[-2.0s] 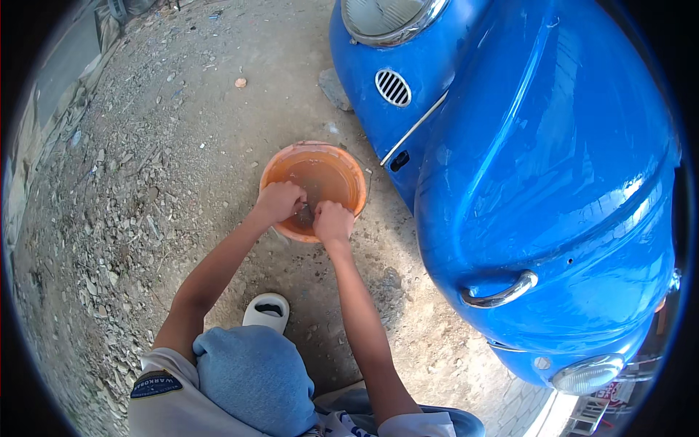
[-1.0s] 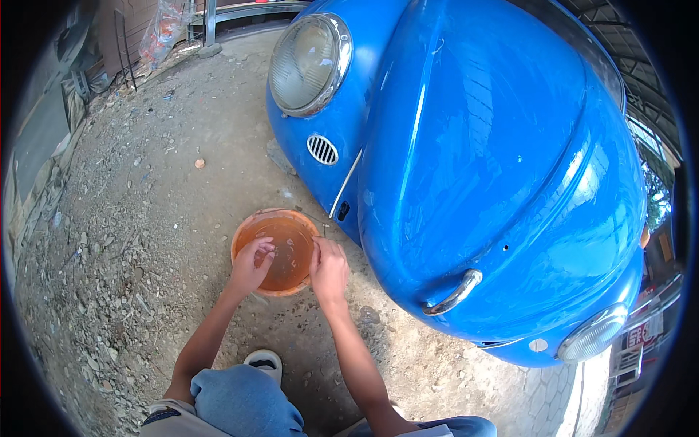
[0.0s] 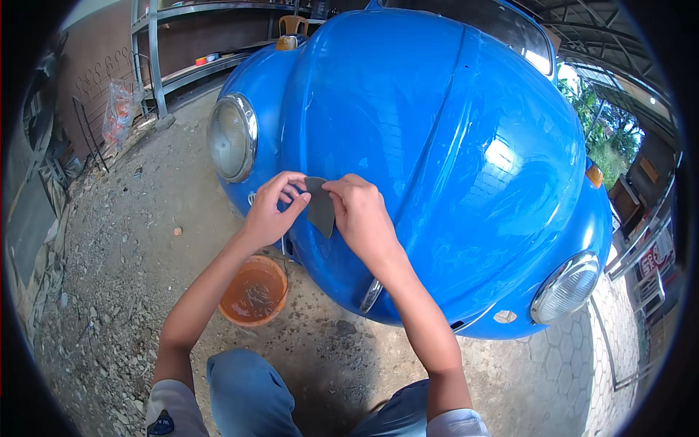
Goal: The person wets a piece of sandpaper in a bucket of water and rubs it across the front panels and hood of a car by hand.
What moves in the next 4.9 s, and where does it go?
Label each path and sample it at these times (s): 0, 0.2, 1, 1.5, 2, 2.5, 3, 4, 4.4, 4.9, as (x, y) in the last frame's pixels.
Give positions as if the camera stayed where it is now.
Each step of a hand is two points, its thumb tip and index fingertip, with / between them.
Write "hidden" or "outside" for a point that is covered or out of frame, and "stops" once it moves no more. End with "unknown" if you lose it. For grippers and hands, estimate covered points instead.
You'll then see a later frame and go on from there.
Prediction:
small gray piece of sandpaper: (320, 205) (353, 180) (341, 155) (354, 186) (268, 154) (239, 155) (257, 129) (272, 131) (269, 127) (261, 113)
left hand: (306, 197)/(306, 181) (350, 165)/(347, 147) (344, 157)/(343, 124) (359, 188)/(361, 179) (277, 145)/(276, 137) (249, 156)/(242, 148) (259, 158)/(252, 142) (269, 160)/(274, 136) (281, 162)/(279, 136) (292, 158)/(295, 127)
right hand: (340, 197)/(329, 187) (375, 173)/(368, 159) (346, 147)/(350, 138) (353, 135)/(361, 132) (274, 141)/(281, 128) (244, 148)/(245, 142) (242, 133)/(264, 125) (243, 164)/(271, 139) (239, 166)/(270, 131) (206, 137)/(219, 98)

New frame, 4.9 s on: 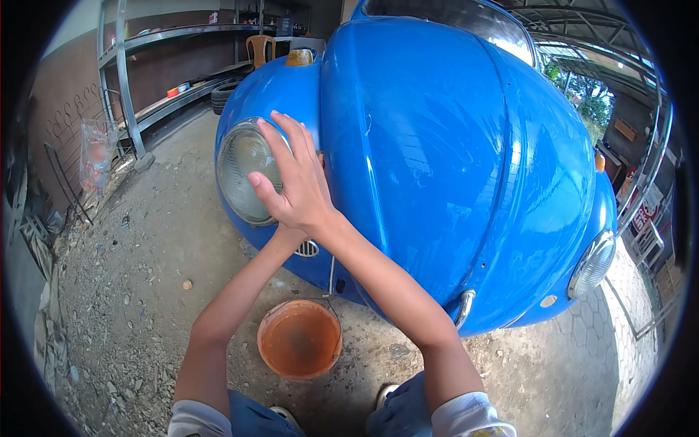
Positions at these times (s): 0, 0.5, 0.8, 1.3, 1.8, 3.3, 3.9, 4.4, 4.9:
small gray piece of sandpaper: (296, 141) (282, 126) (275, 118) hidden hidden hidden (296, 133) (302, 150) (308, 169)
left hand: (342, 190)/(337, 153) (315, 196)/(316, 163) (303, 146)/(295, 116) (310, 157)/(302, 124) (319, 192)/(316, 164) (300, 184)/(295, 154) (302, 171)/(293, 137) (268, 181)/(269, 145) (264, 163)/(259, 135)
right hand: (251, 178)/(262, 123) (292, 115)/(291, 100) (290, 113)/(286, 102) (280, 122)/(283, 119) (278, 130)/(287, 123) (284, 131)/(284, 132) (274, 137)/(282, 126) (260, 183)/(283, 144) (266, 205)/(299, 164)

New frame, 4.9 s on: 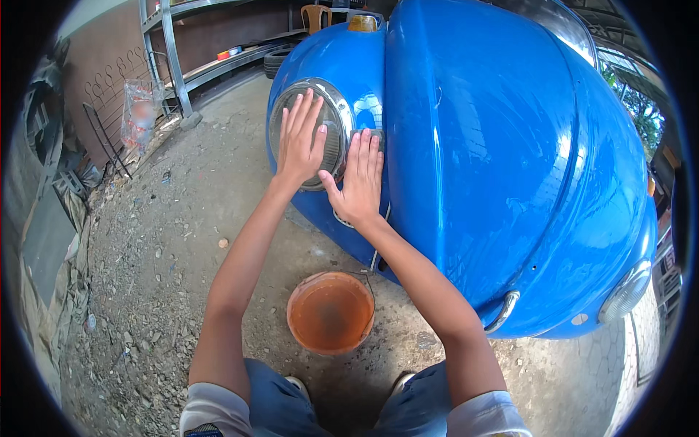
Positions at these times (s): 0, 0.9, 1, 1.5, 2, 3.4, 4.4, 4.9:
small gray piece of sandpaper: (370, 140) (374, 137) (375, 159) (378, 157) (377, 138) (379, 174) (377, 182) (381, 193)
left hand: (324, 127)/(320, 98) (319, 144)/(312, 110) (319, 149)/(314, 115) unknown
right hand: (320, 171)/(360, 133) (318, 168)/(364, 131) (317, 186)/(363, 150) (321, 189)/(366, 151) (323, 170)/(367, 132) (323, 203)/(365, 167) (326, 213)/(366, 175) (333, 224)/(369, 188)

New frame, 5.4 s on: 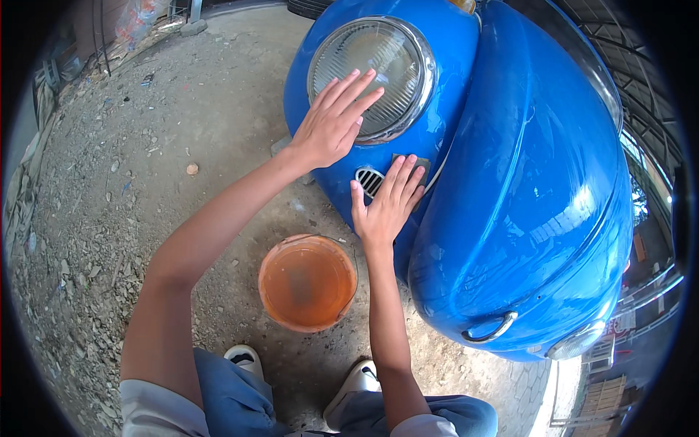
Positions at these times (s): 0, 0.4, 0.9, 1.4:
small gray piece of sandpaper: (414, 168) (413, 172) (415, 164) (395, 176)
left hand: (358, 116)/(383, 89) (373, 135)/(394, 124) (363, 129)/(383, 120) (344, 174)/(353, 174)
right hand: (351, 179)/(402, 156) (349, 181)/(404, 160) (357, 172)/(406, 153) (377, 195)/(382, 179)

